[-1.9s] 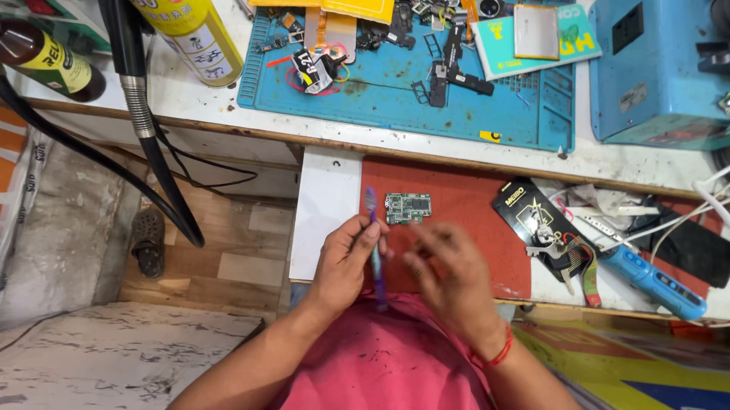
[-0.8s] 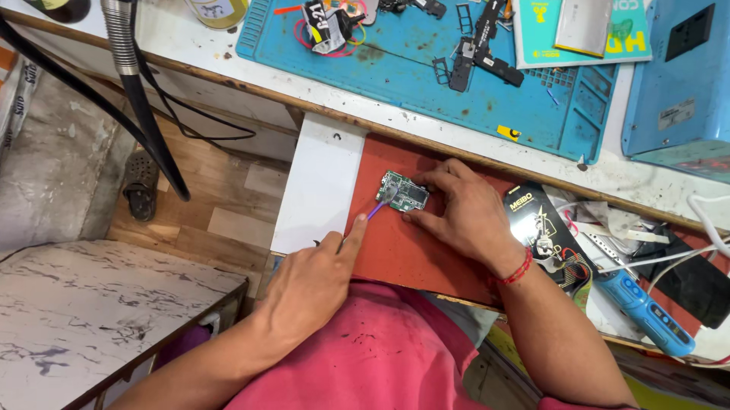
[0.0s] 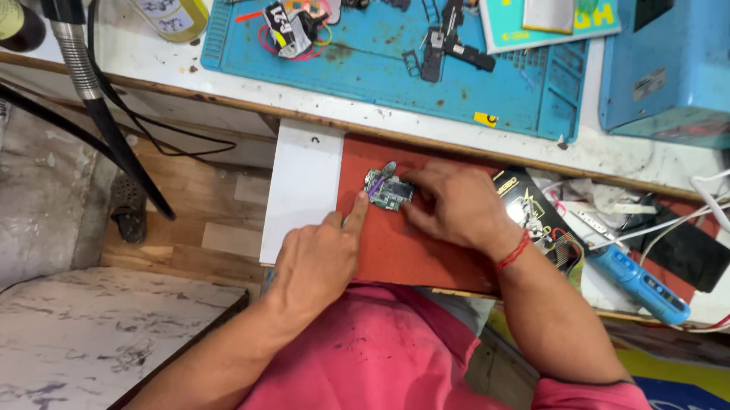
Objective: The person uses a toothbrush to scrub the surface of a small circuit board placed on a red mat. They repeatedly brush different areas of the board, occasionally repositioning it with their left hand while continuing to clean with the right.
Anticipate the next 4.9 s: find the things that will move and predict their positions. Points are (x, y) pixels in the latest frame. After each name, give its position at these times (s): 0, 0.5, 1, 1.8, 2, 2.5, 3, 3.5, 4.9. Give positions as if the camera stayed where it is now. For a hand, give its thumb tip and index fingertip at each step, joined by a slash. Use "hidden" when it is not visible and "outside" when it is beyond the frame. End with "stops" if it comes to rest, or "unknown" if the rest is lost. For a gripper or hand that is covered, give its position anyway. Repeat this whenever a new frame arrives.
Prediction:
purple toothbrush: (371, 191) (364, 204) (377, 220) (369, 190) (375, 202) (368, 206) (359, 202) stops
left hand: (339, 238)/(356, 193) (331, 243)/(351, 204) (342, 262)/(365, 221) (339, 233)/(353, 197) (339, 241)/(360, 200) (336, 246)/(353, 205) (331, 243)/(345, 204) (326, 249)/(341, 208) (324, 247)/(341, 209)

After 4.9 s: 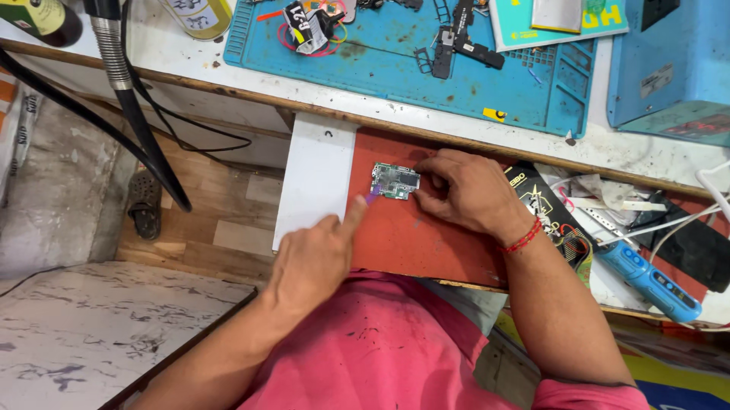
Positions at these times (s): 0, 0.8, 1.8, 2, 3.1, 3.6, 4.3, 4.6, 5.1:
purple toothbrush: (370, 199) (381, 208) (467, 226) (452, 201) (431, 191) (427, 199) (435, 195) (408, 216) (413, 217)
small green circuit board: (395, 181) (395, 179) (399, 183) (399, 183) (402, 188) (409, 191) stops
left hand: (336, 237)/(354, 201) (345, 245)/(367, 204) (403, 258)/(400, 251) (383, 212)/(378, 173) (394, 219)/(383, 180) stops
right hand: (421, 193)/(421, 171) (419, 193)/(420, 170) (457, 230)/(443, 214) (457, 227)/(457, 201) (441, 246)/(430, 199) (440, 247)/(428, 205) (446, 245)/(434, 204) (443, 253)/(425, 210) (445, 253)/(427, 209)

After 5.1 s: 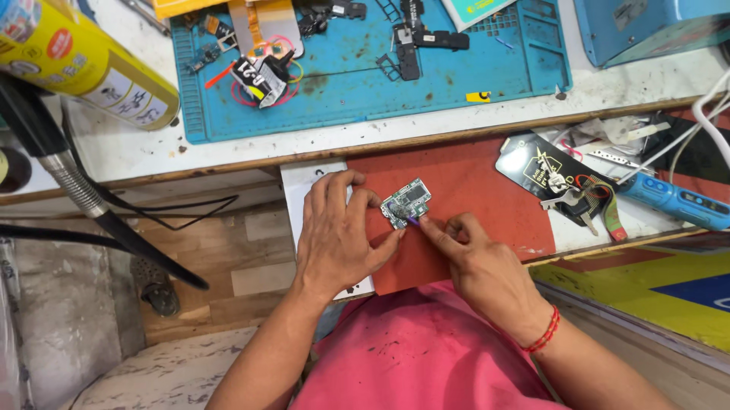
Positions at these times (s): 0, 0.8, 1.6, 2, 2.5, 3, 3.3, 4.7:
purple toothbrush: (414, 222) (433, 196) (420, 197) (408, 215) (414, 202) (410, 206) (431, 184) (418, 199)
left hand: (396, 232)/(373, 201) (394, 234)/(373, 201) (395, 227)/(373, 196) (392, 224)/(372, 192) (395, 227)/(379, 189) (397, 226)/(375, 184) (399, 228)/(381, 193) (398, 229)/(376, 196)
right hand: (457, 246)/(425, 210) (467, 239)/(437, 203) (458, 237)/(421, 201) (455, 241)/(417, 205) (456, 240)/(419, 201) (452, 236)/(418, 202) (466, 230)/(432, 195) (458, 236)/(424, 200)

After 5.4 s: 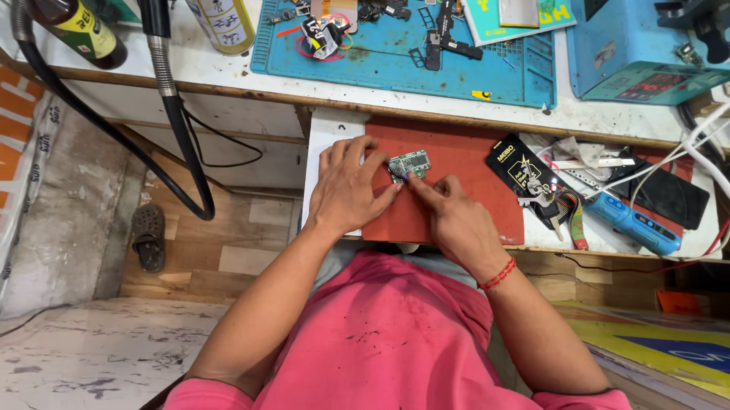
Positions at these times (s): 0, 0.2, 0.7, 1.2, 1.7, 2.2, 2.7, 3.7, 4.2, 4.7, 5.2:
purple toothbrush: (405, 177) (409, 177) (410, 184) (404, 181) (413, 181) (399, 170) (421, 165) (424, 162) (423, 162) (407, 171) (414, 172)
right hand: (438, 204)/(414, 174) (442, 205)/(419, 174) (446, 206)/(421, 174) (443, 204)/(416, 173) (450, 210)/(419, 176) (437, 210)/(409, 177) (448, 202)/(426, 168) (452, 195)/(426, 164) (449, 191)/(427, 162) (441, 200)/(417, 169) (447, 199)/(424, 167)

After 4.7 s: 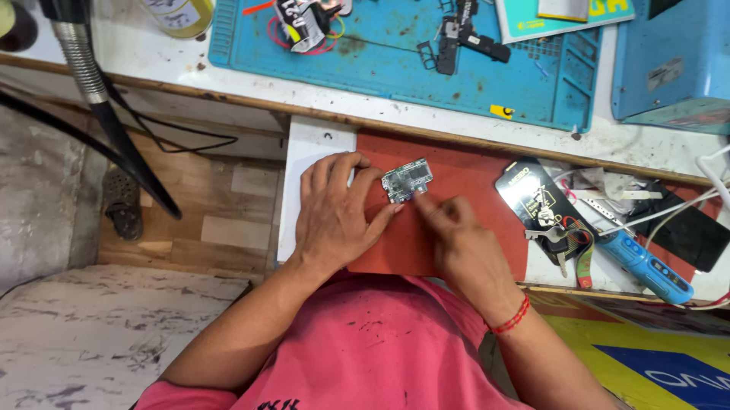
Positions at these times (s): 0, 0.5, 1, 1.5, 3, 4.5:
purple toothbrush: (411, 195) (419, 196) (402, 196) (397, 208) (430, 198) (436, 179)
right hand: (447, 233)/(423, 194) (454, 232)/(432, 192) (456, 215)/(415, 188) (449, 224)/(406, 201) (454, 236)/(436, 195) (456, 223)/(434, 190)

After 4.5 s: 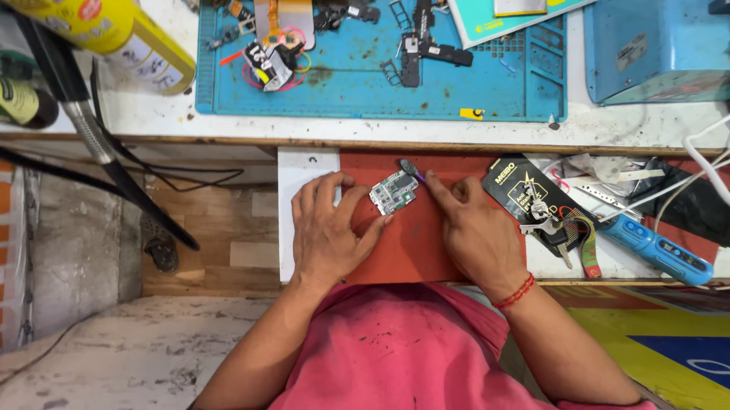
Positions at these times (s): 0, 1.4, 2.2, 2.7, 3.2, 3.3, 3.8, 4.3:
purple toothbrush: (421, 179) (417, 189) (401, 193) (401, 215) (406, 190) (417, 176) (402, 194) (414, 191)
left hand: (387, 222)/(368, 191) outside/(463, 405) (387, 217)/(369, 180) (383, 218)/(363, 179) (386, 214)/(369, 183) (386, 219)/(370, 189) stops
right hand: (447, 220)/(420, 190) (450, 219)/(425, 187) (441, 228)/(406, 195) (441, 241)/(406, 206) (443, 224)/(413, 187) (445, 219)/(419, 181) (445, 226)/(417, 187) (445, 234)/(416, 194)

